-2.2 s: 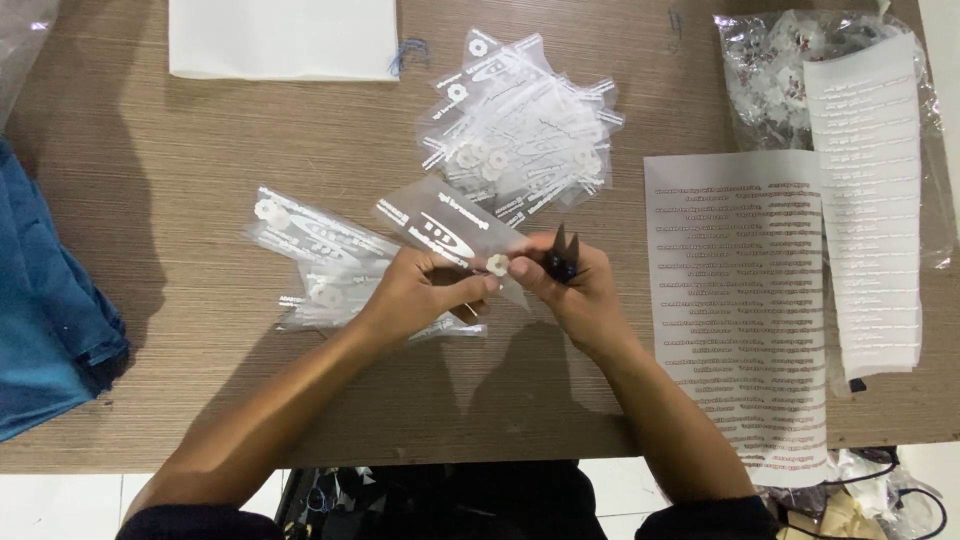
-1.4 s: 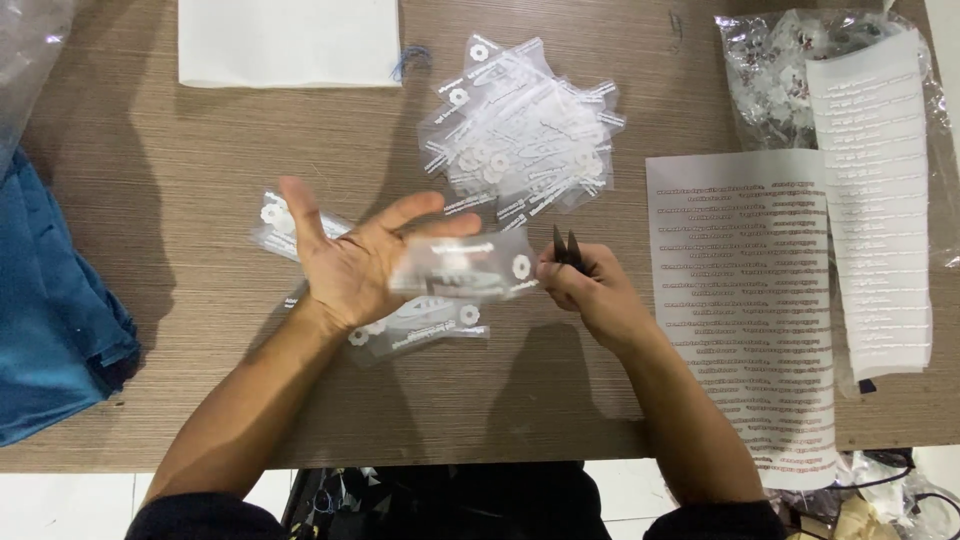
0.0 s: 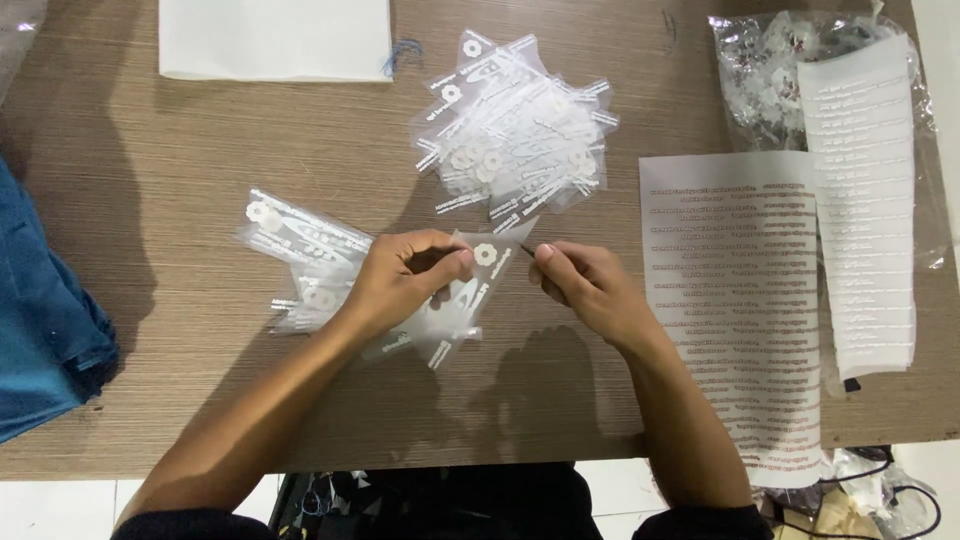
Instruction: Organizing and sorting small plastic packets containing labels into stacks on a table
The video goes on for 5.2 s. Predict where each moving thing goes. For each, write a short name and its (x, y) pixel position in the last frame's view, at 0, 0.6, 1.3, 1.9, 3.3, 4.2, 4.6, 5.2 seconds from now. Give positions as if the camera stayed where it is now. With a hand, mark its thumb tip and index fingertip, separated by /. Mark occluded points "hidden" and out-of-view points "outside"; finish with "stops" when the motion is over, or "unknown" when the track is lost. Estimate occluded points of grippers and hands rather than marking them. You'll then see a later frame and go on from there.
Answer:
black thread snips: (537, 255) (529, 261) (527, 260) (523, 259) (519, 265) (623, 199) (547, 266) (543, 273)
clear label with white print: (466, 291) (467, 299) (467, 300) (467, 303) (470, 318) (531, 140) stops
left hand: (468, 255)/(473, 248) (471, 264)/(474, 256) (470, 264)/(475, 256) (475, 267)/(479, 261) (487, 283)/(491, 274) (390, 187)/(418, 180) (417, 214)/(435, 183) (467, 274)/(498, 224)
right hand: (540, 241)/(540, 292) (534, 253)/(535, 294) (534, 256)/(540, 298) (532, 255)/(539, 298) (524, 258)/(540, 302) (591, 184)/(590, 174) (533, 279)/(515, 229) (522, 286)/(512, 229)

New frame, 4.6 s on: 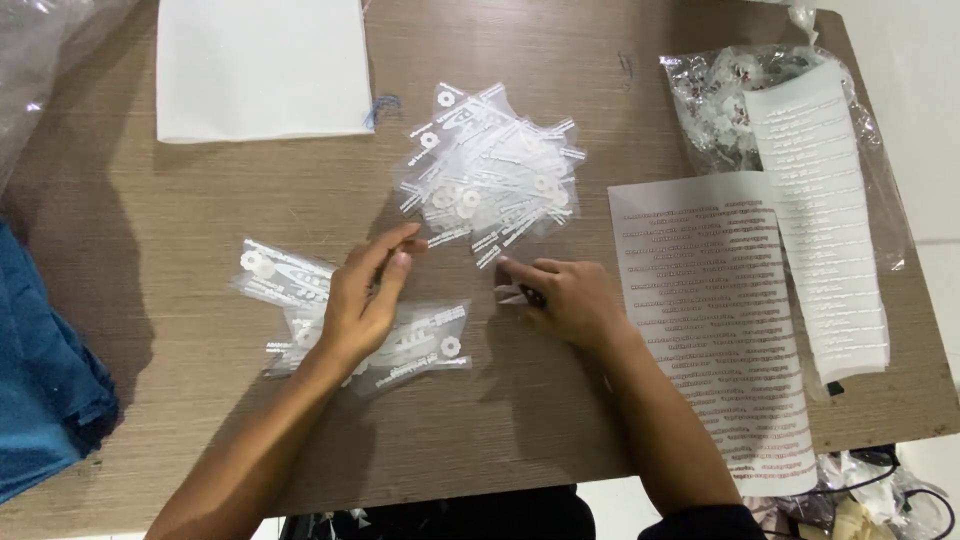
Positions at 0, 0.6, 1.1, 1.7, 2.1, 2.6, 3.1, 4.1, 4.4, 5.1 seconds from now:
black thread snips: (530, 294) (526, 301) (502, 321) (490, 333) (514, 314) (488, 344) (485, 336) (537, 318) (542, 316) (511, 325)
clear label with white print: hidden hidden (415, 346) (412, 337) (411, 346) (434, 388) (435, 360) (452, 334) (456, 323) (460, 319)
left hand: (402, 255)/(417, 225) (452, 308)/(478, 259) (403, 263)/(410, 220) (394, 245)/(398, 220) (418, 277)/(439, 295) (430, 308)/(443, 285) (425, 296)/(442, 290) (354, 220)/(388, 226) (408, 269)/(458, 294) (448, 296)/(480, 284)
right hand: (517, 308)/(497, 262) (507, 315)/(494, 262) (469, 342)/(467, 298) (474, 329)/(449, 303) (471, 319)/(465, 295) (460, 383)/(457, 332) (473, 355)/(459, 326) (499, 323)/(487, 302) (491, 318)/(485, 287) (487, 308)/(470, 282)

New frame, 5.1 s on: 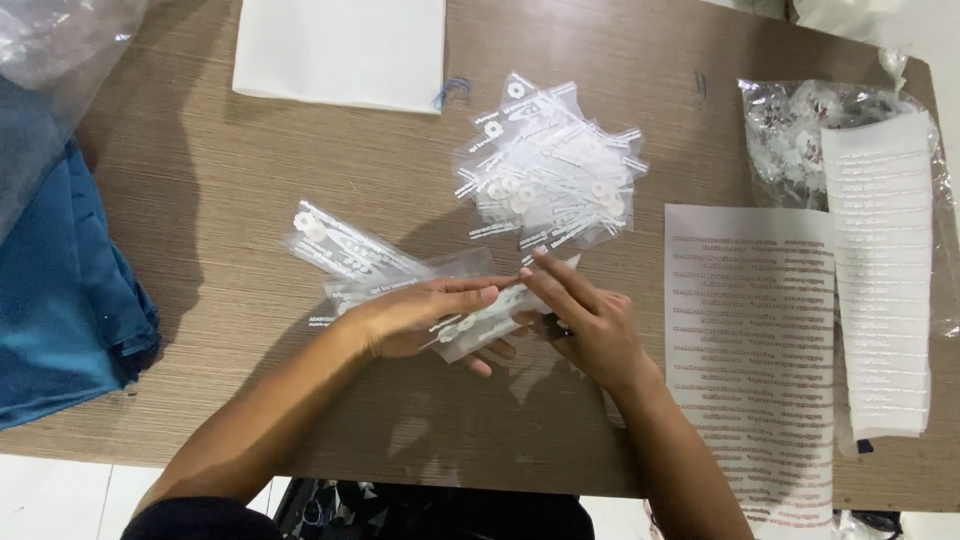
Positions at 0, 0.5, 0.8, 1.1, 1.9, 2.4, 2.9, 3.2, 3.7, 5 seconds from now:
black thread snips: (554, 326) (520, 352) (531, 336) (570, 310) (594, 310) (597, 309) (612, 294) (615, 283) (601, 299) (626, 307)
clear label with white print: (502, 312) (521, 285) (511, 281) (522, 275) (630, 222) (484, 292) (494, 293) (496, 303) (490, 318) (515, 331)
clear label with white print: hidden hidden hidden (482, 256) (472, 286) hidden hidden hidden (435, 281) (435, 281)
left hand: (498, 287)/(525, 279) (507, 315)/(516, 248) (510, 309)/(517, 238) (483, 276)/(500, 235) (482, 273)/(481, 214) (441, 243)/(498, 249) (492, 272)/(500, 244) (471, 258)/(499, 261) (488, 262)/(530, 295) (425, 202)/(470, 225)
right hand: (530, 305)/(520, 277) (479, 361)/(502, 349) (492, 337)/(497, 337) (546, 298)/(541, 303) (579, 277)/(580, 279) (560, 287)/(553, 292) (575, 276)/(574, 263) (561, 272)/(569, 263) (555, 276)/(567, 270) (589, 310)/(581, 308)

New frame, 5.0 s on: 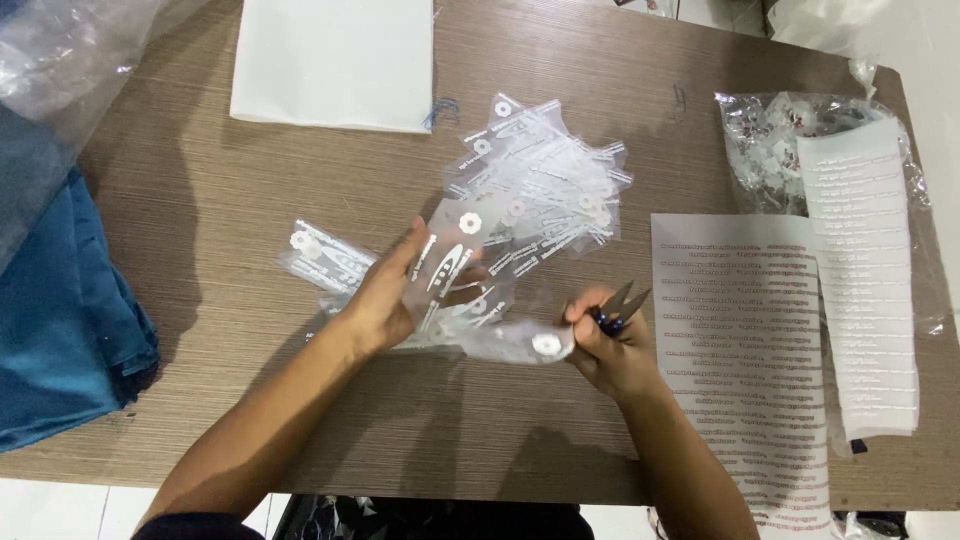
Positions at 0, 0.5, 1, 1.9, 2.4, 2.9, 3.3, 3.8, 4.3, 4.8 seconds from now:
black thread snips: (617, 314) (556, 323) (581, 307) (557, 307) (553, 297) (547, 293) (545, 293) (542, 290) stops
clear label with white print: (454, 258) (456, 265) (485, 317) (484, 291) (495, 303) (495, 304) (494, 304) (496, 306) (497, 310) (498, 317)
clear label with white print: (510, 341) (503, 400) stops
left hand: (420, 217)/(464, 238) (431, 225)/(473, 247) (480, 272)/(522, 291) (490, 287)/(493, 285) (510, 297)/(512, 297) (506, 294)/(507, 295) (510, 294)/(509, 296) (510, 296)/(510, 297) (514, 300)/(514, 302) (514, 304)/(517, 307)
right hand: (581, 318)/(574, 317) (527, 333)/(517, 324) (536, 300)/(536, 302) (557, 286)/(545, 323) (554, 285)/(549, 326) (549, 286)/(547, 327) (548, 287)/(547, 329) (546, 288)/(543, 327) stops

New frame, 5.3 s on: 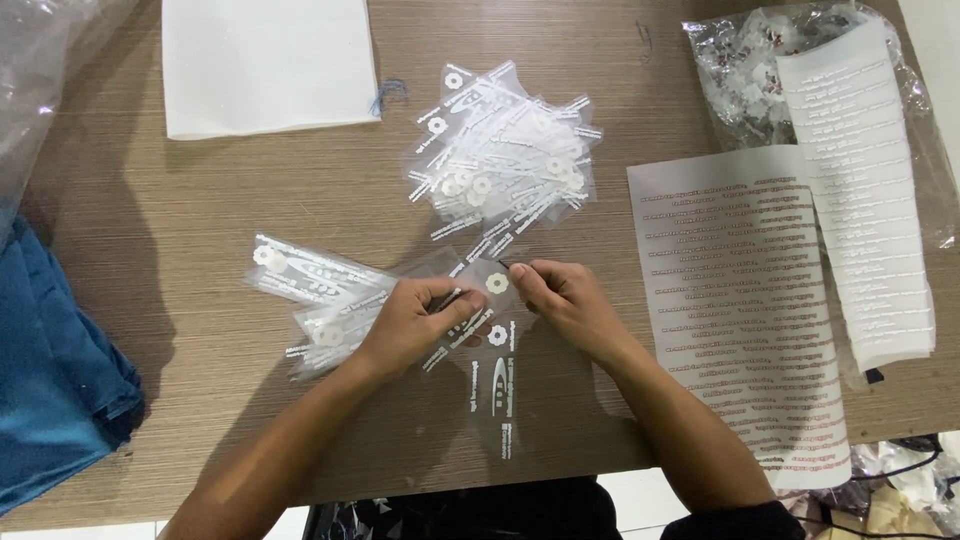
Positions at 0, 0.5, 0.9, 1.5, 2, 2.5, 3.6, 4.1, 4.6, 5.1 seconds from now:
black thread snips: (511, 270) (541, 277) (601, 233) (618, 222) (570, 258) (560, 281) (563, 287) (580, 292) (582, 290) (546, 308)
clear label with white print: (474, 307) (472, 308) (504, 244) (522, 205) (514, 180) stops
clear label with white print: (498, 384) (498, 384) (498, 384) (498, 384) (498, 384) (498, 384) (508, 369) (518, 284) (493, 296) (475, 284)
left hand: (486, 296)/(490, 295) (485, 297)/(489, 294) (412, 238)/(445, 260) (415, 238)/(433, 236) (462, 294)/(470, 263) (444, 302)/(452, 258) (491, 386)/(506, 337) (464, 313)/(478, 262) (473, 303)/(472, 252) (470, 282)/(460, 246)
right hand: (514, 264)/(527, 306) (505, 283)/(505, 286) (564, 226)/(561, 228) (583, 207)/(579, 206) (530, 256)/(527, 226) (539, 282)/(525, 265) (536, 294)/(526, 288) (574, 306)/(556, 278) (542, 305)/(533, 283) (505, 336)/(507, 322)

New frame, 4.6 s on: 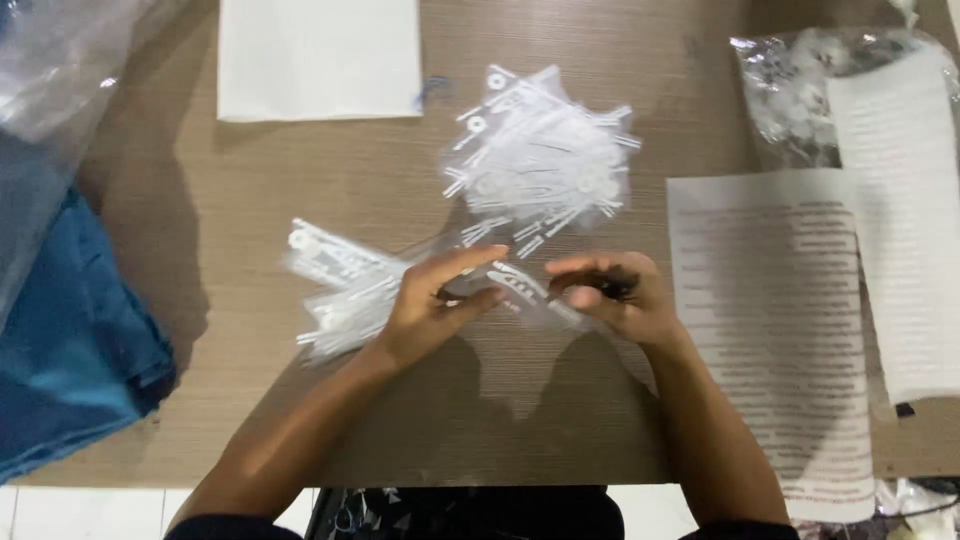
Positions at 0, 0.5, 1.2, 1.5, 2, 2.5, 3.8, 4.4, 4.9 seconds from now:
black thread snips: (612, 287) (574, 304) (566, 260) (556, 271) (544, 271) (539, 273) (560, 293) (611, 238) (602, 251)
clear label with white print: (521, 289) (504, 276) (493, 312) (494, 316) (495, 319) (492, 323) (500, 282) (473, 263) (475, 256)
left hand: (500, 295)/(501, 244) (498, 274)/(490, 238) (506, 277)/(507, 269) (511, 277)/(512, 272) (514, 278)/(513, 272) (509, 283)/(511, 276) (514, 284)/(506, 274) (502, 256)/(495, 252) (494, 264)/(488, 250)
right hand: (570, 299)/(562, 277) (531, 330)/(533, 316) (572, 248)/(573, 293) (550, 263)/(559, 304) (541, 268)/(557, 308) (541, 269)/(564, 309) (527, 314)/(526, 314) (573, 226)/(557, 229) (547, 255)/(542, 240)

